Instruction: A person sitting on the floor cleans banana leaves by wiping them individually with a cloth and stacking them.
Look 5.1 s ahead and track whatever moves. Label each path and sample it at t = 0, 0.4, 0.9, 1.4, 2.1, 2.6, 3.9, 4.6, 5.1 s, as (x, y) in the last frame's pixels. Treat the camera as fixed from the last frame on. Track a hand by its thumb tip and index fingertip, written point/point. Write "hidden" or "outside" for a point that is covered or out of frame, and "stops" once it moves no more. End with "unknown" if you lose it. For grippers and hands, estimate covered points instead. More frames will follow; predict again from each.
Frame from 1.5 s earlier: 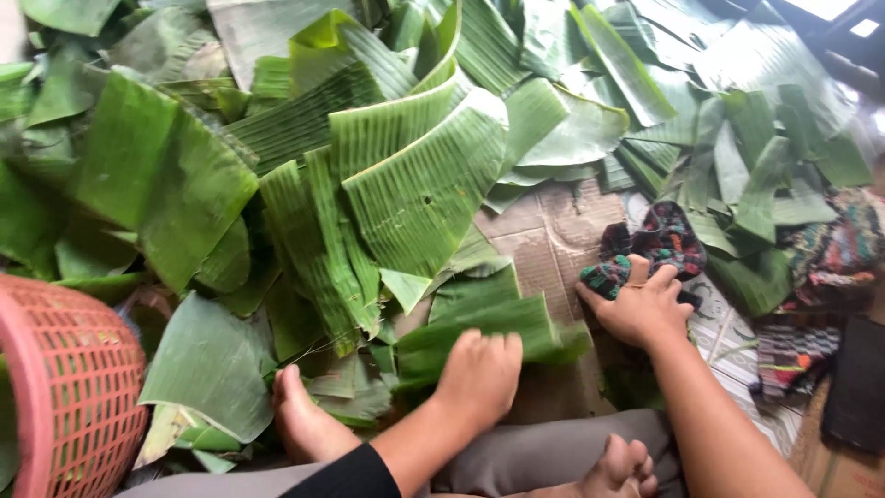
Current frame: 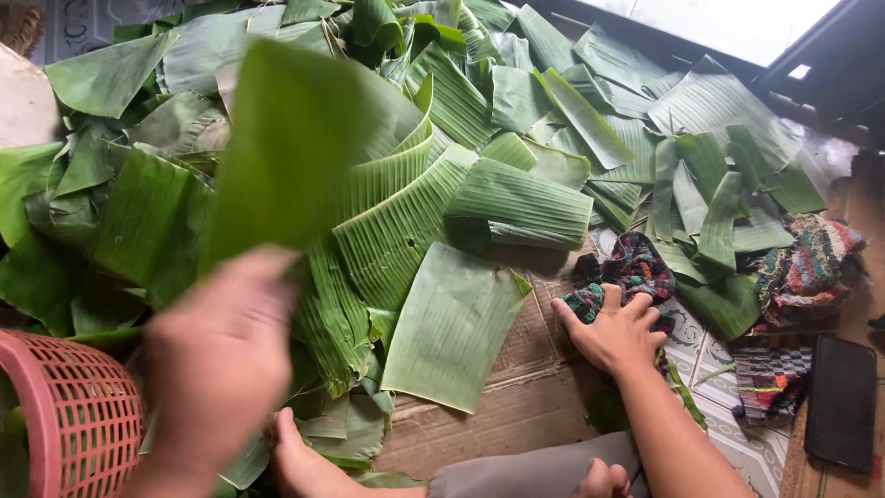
dark multicolored knitted cloth: (625, 277) (646, 261) (626, 268) (624, 264) stops
rectangular banana leaf with pale underside: (288, 152) (494, 307) (489, 317) (493, 316) (484, 304) (490, 311) stops
left hand: (268, 290)/(279, 251) (378, 338)/(395, 339) (417, 373)/(412, 377) (410, 379)/(403, 404) (385, 341)/(393, 377) (415, 374)/(398, 384) (399, 369)/(398, 388) (401, 369)/(396, 389) (408, 363)/(399, 389)
right hand: (558, 302)/(613, 293) (617, 310)/(641, 292) (575, 296)/(623, 282) (577, 290)/(623, 278) stops

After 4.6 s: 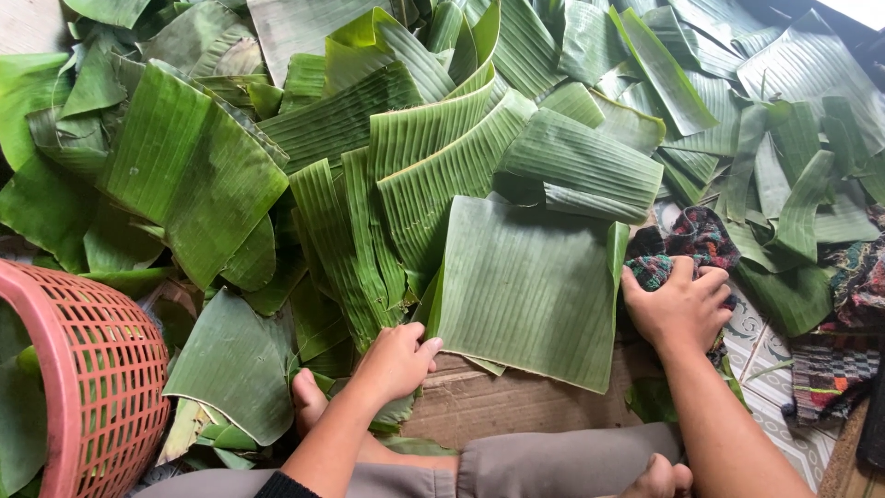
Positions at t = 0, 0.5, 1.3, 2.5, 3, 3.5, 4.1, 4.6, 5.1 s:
dark multicolored knitted cloth: (683, 248) (683, 247) (684, 253) (549, 325) (678, 280) stops
rectangular banana leaf with pale underside: (531, 290) (532, 292) (526, 297) (529, 301) (539, 307) stops
curled ribbed banana leaf piece: (582, 165) (582, 165) (582, 165) (677, 141) (750, 160) stops
left hand: (431, 342)/(424, 362) (439, 336)/(427, 361) (435, 329)/(429, 365) (432, 336)/(432, 365) (437, 322)/(436, 350) (431, 338)/(433, 356) (428, 336)/(429, 340) (439, 350)/(431, 358) (442, 338)/(436, 345)
right hand: (626, 273)/(680, 269) (628, 273)/(681, 271) (625, 282)/(681, 272) (598, 375)/(562, 328) (657, 287)/(699, 264) (658, 280)/(698, 261) (661, 283)/(702, 266) stops

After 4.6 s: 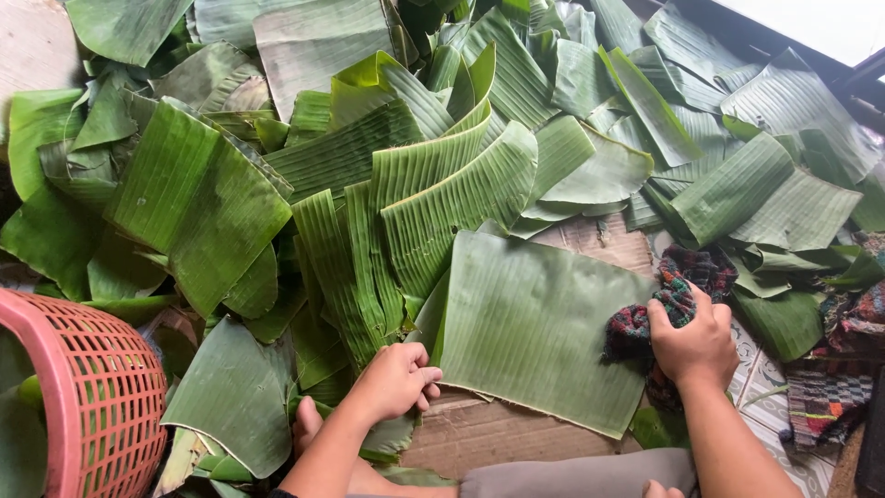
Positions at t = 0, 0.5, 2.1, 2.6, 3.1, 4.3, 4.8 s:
left hand: (435, 376)/(427, 385) (438, 364)/(432, 370) (318, 419)/(323, 406) unknown

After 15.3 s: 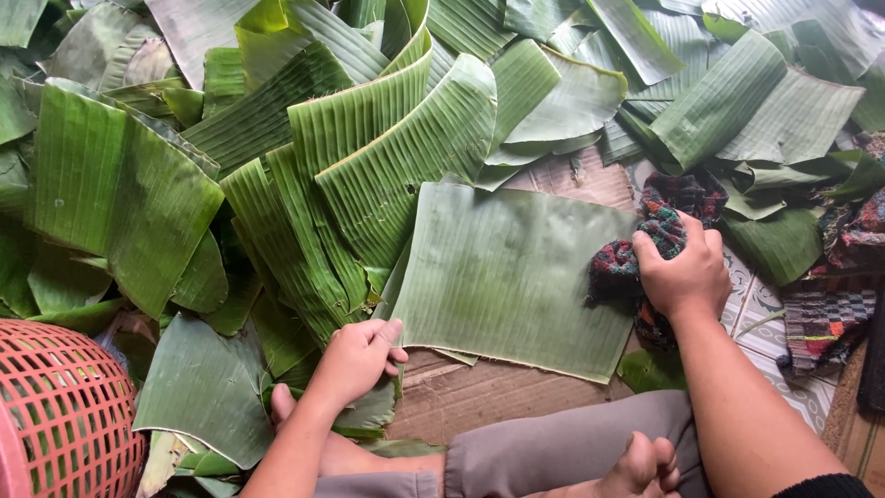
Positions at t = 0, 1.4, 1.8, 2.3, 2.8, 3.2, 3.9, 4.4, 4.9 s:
dark multicolored knitted cloth: (654, 232) (655, 229) (432, 294) (687, 266) (676, 246) (679, 241) (483, 355) (502, 205) (627, 264)
rectangular banana leaf with pale underside: (514, 279) (520, 278) (543, 268) (519, 285) (531, 285) (464, 226) (508, 285) (507, 295) (510, 275)
left hand: (394, 328)/(402, 343) (408, 337)/(402, 355) (405, 346)/(395, 368) (410, 336)/(397, 363) (408, 342)/(391, 360) (355, 283)/(358, 261) (392, 395)/(392, 374) (361, 399)/(363, 398) (452, 383)/(459, 370)
right hand: (639, 237)/(680, 219) (644, 232)/(680, 215) (476, 315)/(453, 271) (667, 266)/(705, 229) (659, 252)/(704, 225) (663, 249)/(708, 222) (550, 368)/(504, 331) (506, 247)/(501, 218) (598, 289)/(624, 239)

